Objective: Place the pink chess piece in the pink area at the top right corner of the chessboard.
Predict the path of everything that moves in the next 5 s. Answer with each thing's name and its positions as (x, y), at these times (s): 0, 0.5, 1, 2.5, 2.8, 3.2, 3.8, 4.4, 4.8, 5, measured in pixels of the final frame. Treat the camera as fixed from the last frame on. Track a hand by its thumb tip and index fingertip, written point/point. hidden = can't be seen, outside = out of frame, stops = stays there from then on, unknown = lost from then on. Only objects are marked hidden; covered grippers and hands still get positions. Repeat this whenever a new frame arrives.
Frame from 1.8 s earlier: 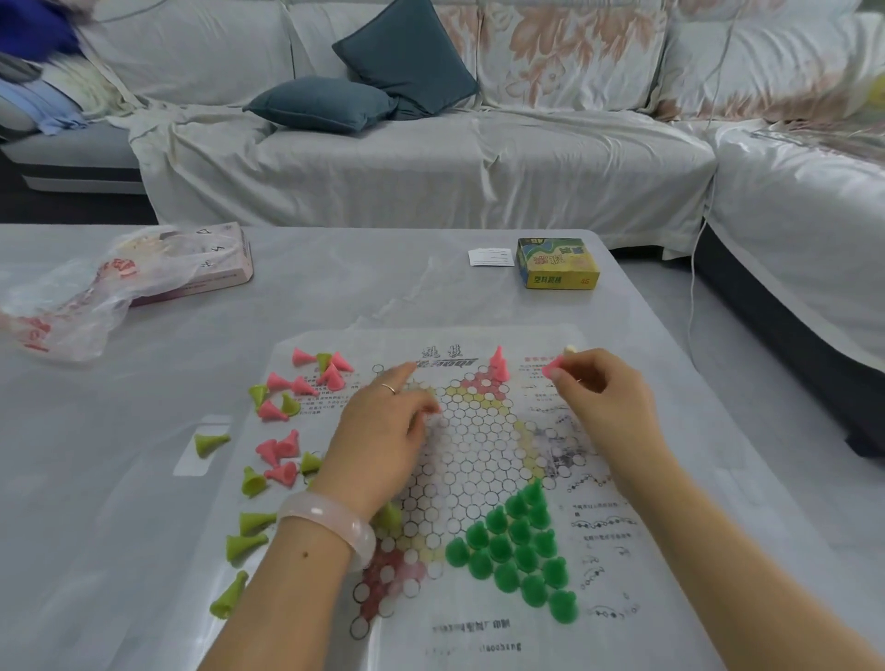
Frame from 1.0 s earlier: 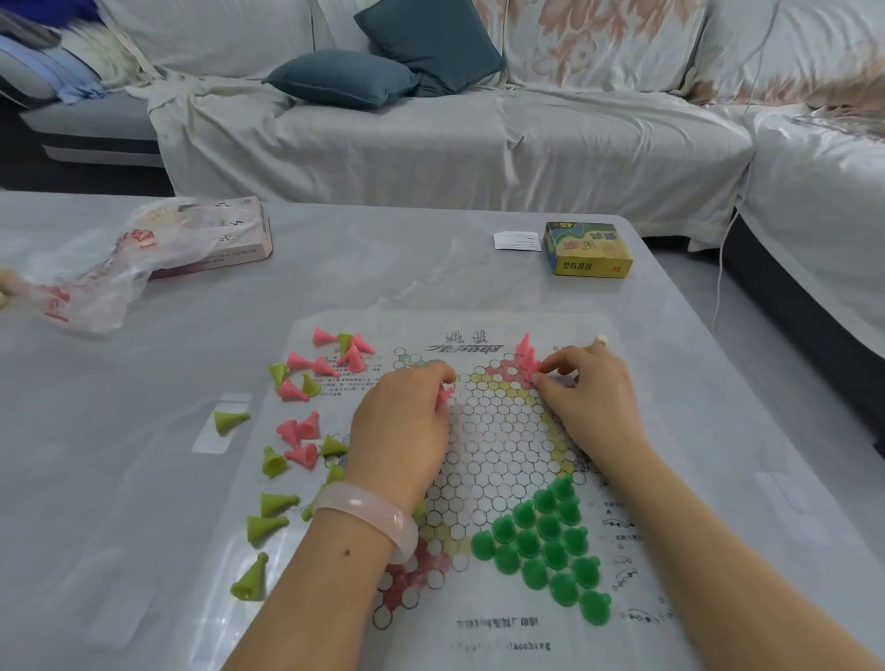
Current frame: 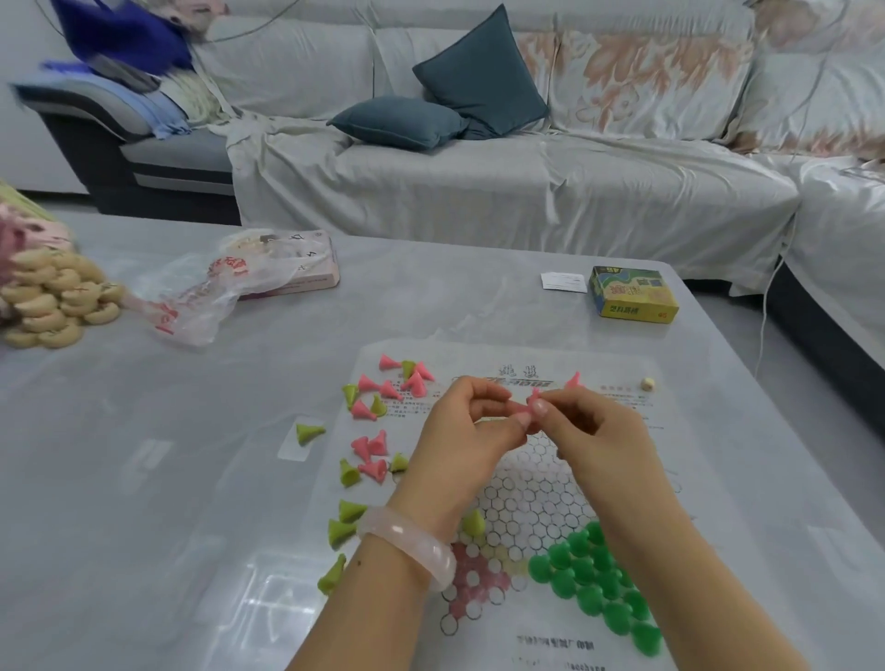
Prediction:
pink cone game piece: (531, 407) (653, 385) (658, 383) (584, 426) stops
pink cone game piece: (362, 411) (364, 410) hidden (448, 401) (494, 427) (504, 420) (597, 357) (559, 391) stops
pink cone game piece: (379, 444) hidden hidden hidden hidden hidden (470, 423) (449, 403) stops
left hand: (532, 410)/(517, 391) (377, 417)/(371, 390) (359, 417)/(371, 413) (441, 377)/(456, 401) (502, 406)/(504, 424) (509, 407)/(512, 420) (478, 419)/(495, 398) (451, 391)/(463, 382) stops
right hand: (531, 398)/(521, 391) (649, 380)/(639, 378) (654, 380)/(642, 380) (612, 380)/(604, 377) (502, 411)/(487, 395) (505, 410)/(495, 400) (600, 349)/(602, 348) (559, 375)/(560, 372) (566, 373)/(561, 370) (567, 372)/(561, 366)

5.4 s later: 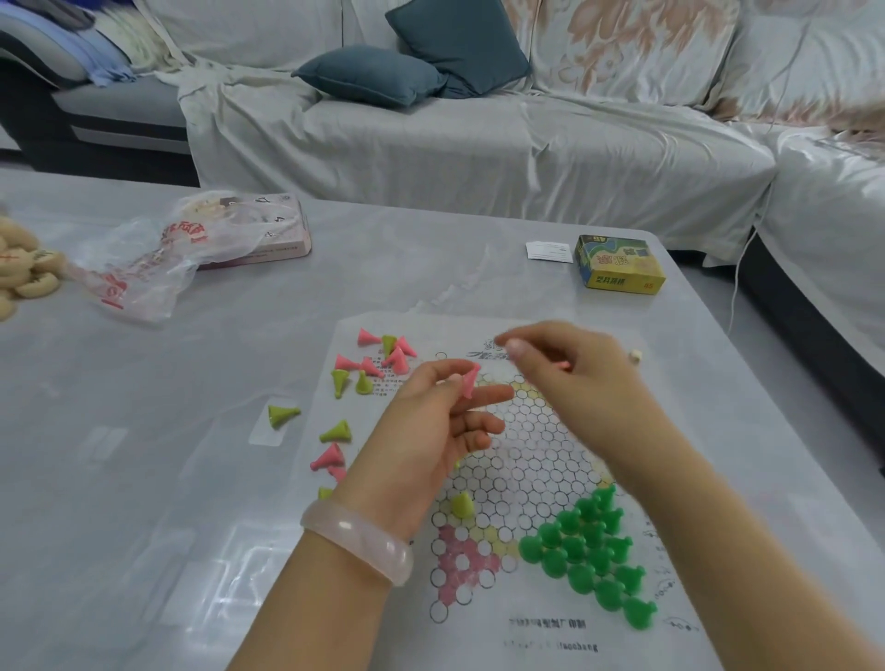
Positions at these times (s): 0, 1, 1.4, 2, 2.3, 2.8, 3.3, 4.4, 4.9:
pink cone game piece: (469, 380) (590, 347) (585, 345) (571, 370) (551, 372) (548, 375) hidden (550, 375) (550, 375)
pink cone game piece: (328, 458) (331, 458) (335, 457) (413, 365) (365, 357) (369, 360) (423, 372) (558, 386) (555, 389)
pink cone game piece: (339, 475) hidden hidden (396, 381) (359, 372) (363, 375) (415, 388) (421, 396) (412, 395)
left hand: (463, 370)/(485, 363) (364, 446)/(334, 433) (340, 450)/(339, 441) (408, 364)/(421, 347) (372, 367)/(379, 347) (379, 371)/(383, 351) (420, 367)/(433, 368) (420, 380)/(434, 358) (415, 382)/(427, 357)
right hand: (511, 337)/(496, 326) (608, 338)/(590, 334) (602, 338)/(584, 333) (580, 362)/(568, 359) (555, 356)/(551, 357) (553, 362)/(551, 360) (496, 360)/(481, 348) (565, 368)/(560, 371) (562, 374)/(561, 374)

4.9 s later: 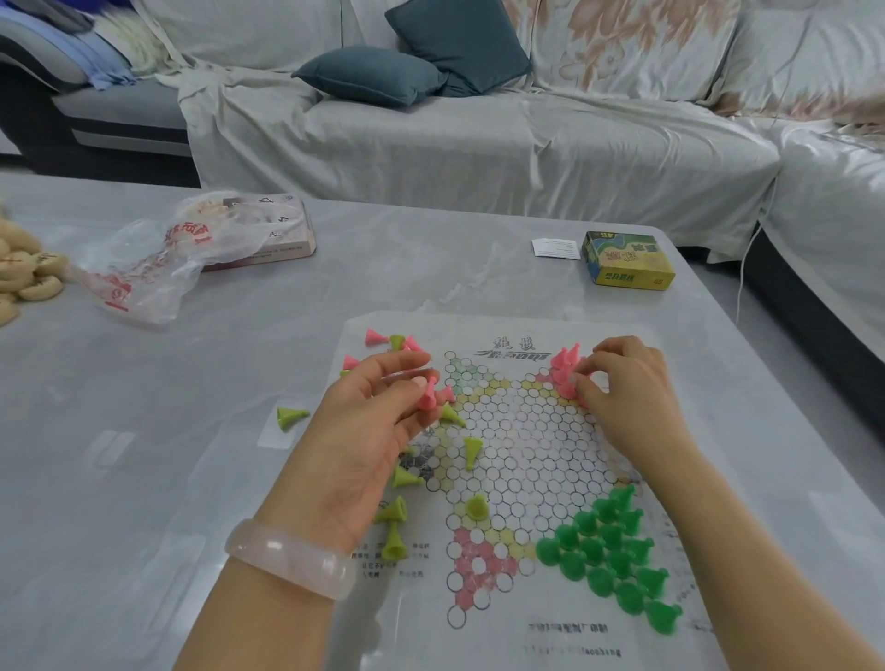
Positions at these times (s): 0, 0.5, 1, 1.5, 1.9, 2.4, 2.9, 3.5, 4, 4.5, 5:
pink cone game piece: (427, 396) (453, 397) (459, 407) (437, 359) (402, 346) (390, 343) (406, 333) (464, 290) (549, 350) (545, 368) (546, 371)
pink cone game piece: (444, 396) (444, 396) (444, 396) (444, 396) (444, 396) (388, 374) (399, 347) (387, 402) (402, 401) stops
pink cone game piece: (407, 361) (407, 361) (407, 361) (407, 361) (399, 360) (389, 358) (381, 368) (367, 384) (383, 377) stops
pink cone game piece: (415, 347) (415, 347) (415, 347) (415, 347) (409, 351) (402, 355) (391, 375) (374, 407) (384, 402) stops
left hand: (428, 382)/(440, 357) (467, 390)/(459, 348) (471, 390)/(464, 334) (348, 355)/(368, 333) (336, 353)/(356, 329) (343, 352)/(365, 328) (339, 352)/(361, 332) (378, 354)/(408, 351) (400, 365)/(420, 353) stops
right hand: (575, 373)/(573, 372) (559, 337)/(544, 340) (461, 389)/(450, 387) (443, 341)/(437, 352) (412, 330)/(405, 337) (397, 330)/(388, 337) (413, 324)/(403, 327) (482, 279)/(468, 287) (552, 337)/(546, 336) (542, 354)/(541, 350) (545, 355)/(541, 342)

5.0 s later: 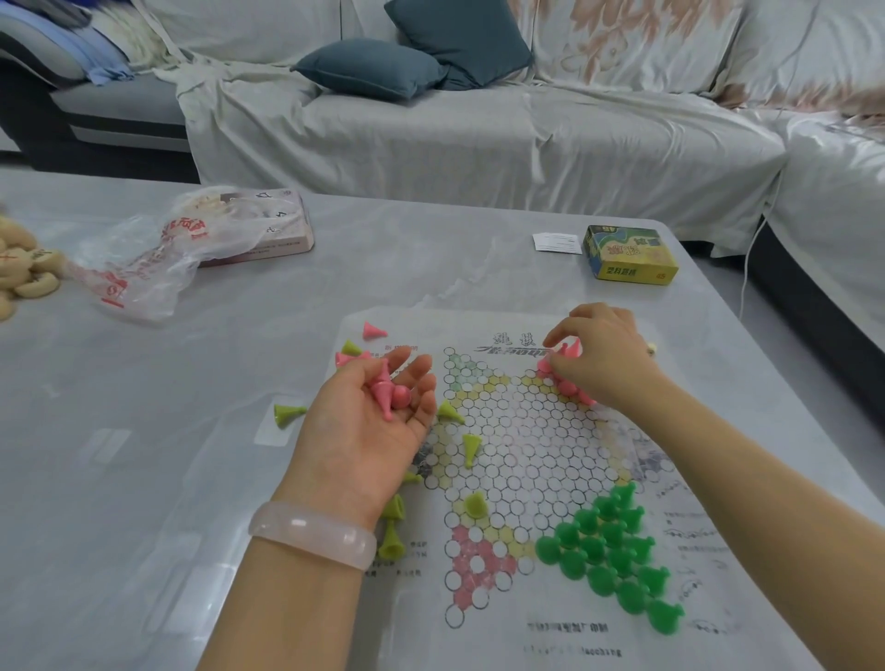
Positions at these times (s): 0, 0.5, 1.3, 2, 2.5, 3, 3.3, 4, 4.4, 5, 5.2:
pink cone game piece: (400, 396) (453, 394) (548, 372) stops
pink cone game piece: (380, 374) (429, 378) (417, 373) (416, 373) (459, 381) (468, 388) (560, 305) (532, 369) stops
pink cone game piece: (383, 397) (432, 404) (410, 400) (407, 403) (400, 401) (392, 400) (387, 399) (390, 397) (391, 397) (423, 409) (429, 413)
left hand: (398, 361)/(420, 348) (446, 367)/(473, 348) (421, 356)/(438, 344) (422, 353)/(436, 343) (455, 349)/(466, 359) (468, 356)/(455, 380) (389, 356)/(400, 349) (393, 409)/(392, 355) (394, 407)/(393, 354) (394, 350)/(418, 344) (385, 348)/(426, 351)
right hand: (545, 351)/(542, 337) (452, 380)/(438, 380) (544, 355)/(544, 359) (542, 348)/(544, 345) (465, 351)/(447, 362) (469, 368)/(459, 375) (566, 295)/(564, 296) (523, 359)/(530, 350) (521, 358)/(527, 350) (410, 393)/(388, 374) (430, 433)/(397, 395)

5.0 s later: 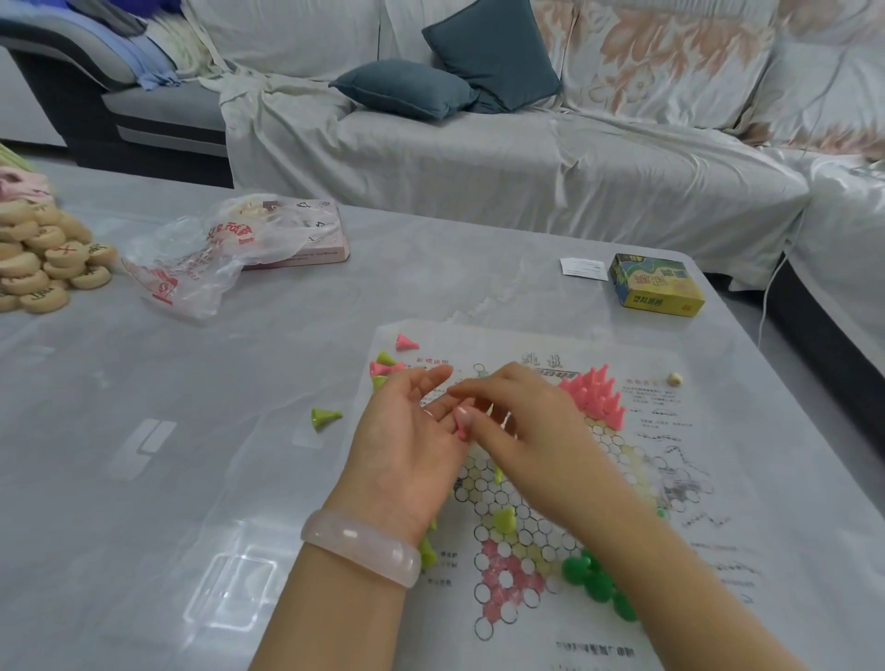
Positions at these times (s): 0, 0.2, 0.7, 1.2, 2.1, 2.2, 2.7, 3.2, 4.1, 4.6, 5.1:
pink cone game piece: (463, 423) (470, 428) (554, 392) (627, 374) (632, 367) (633, 367) (689, 370) (631, 428) (622, 435) hidden hidden
pink cone game piece: hidden hidden hidden hidden (423, 308) (427, 320) (435, 406) (463, 392) (477, 407) (503, 403) (529, 411)
pink cone game piece: hidden hidden hidden hidden (416, 320) (430, 328) (447, 411) (452, 412) (469, 428) (512, 423) (515, 426)
pink cone game piece: hidden hidden hidden hidden hidden hidden (436, 434) (445, 401) (485, 418) (494, 439) (499, 440)
left hand: (437, 364)/(460, 360) (429, 362)/(467, 368) (422, 366)/(449, 355) (409, 367)/(407, 350) (418, 297)/(432, 301) (432, 296)/(425, 310) (443, 385)/(467, 381) (458, 380)/(482, 363) (488, 397)/(502, 379) (508, 400)/(535, 390) (523, 396)/(554, 397)
right hand: (452, 407)/(431, 387) (470, 447)/(439, 408) (534, 400)/(514, 389) (602, 373)/(586, 364) (605, 367)/(592, 360) (610, 367)/(595, 358) (675, 366)/(683, 364) (629, 427)/(629, 420) (619, 436)/(619, 429) (605, 382)/(600, 380) (533, 391)/(525, 398)

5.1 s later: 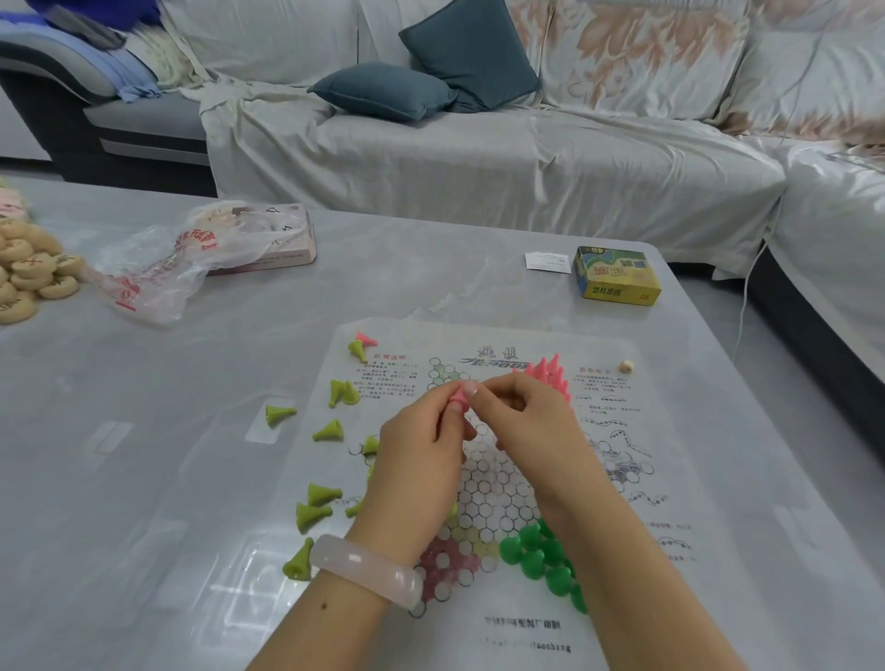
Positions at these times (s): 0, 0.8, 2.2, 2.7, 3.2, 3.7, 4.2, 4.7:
pink cone game piece: (459, 398) (560, 407) hidden hidden (544, 413) stops
pink cone game piece: (449, 414) (455, 418) (466, 405) (494, 391) (548, 381) (530, 402) stops
pink cone game piece: (435, 428) (445, 430) hidden hidden (444, 411) (438, 415) (438, 411) (438, 406)
left hand: (456, 385)/(486, 384) (460, 409)/(479, 392) (467, 396)/(474, 392) (463, 407)/(473, 394) (438, 395)/(458, 385) (441, 398)/(452, 390) (442, 406)/(444, 391) (433, 400)/(443, 368)
right hand: (466, 380)/(462, 387) (560, 384)/(552, 390) (486, 375)/(465, 379) (492, 380)/(487, 379) (544, 373)/(544, 371) (528, 397)/(530, 392) (531, 397)/(531, 391) (526, 362)/(515, 367)

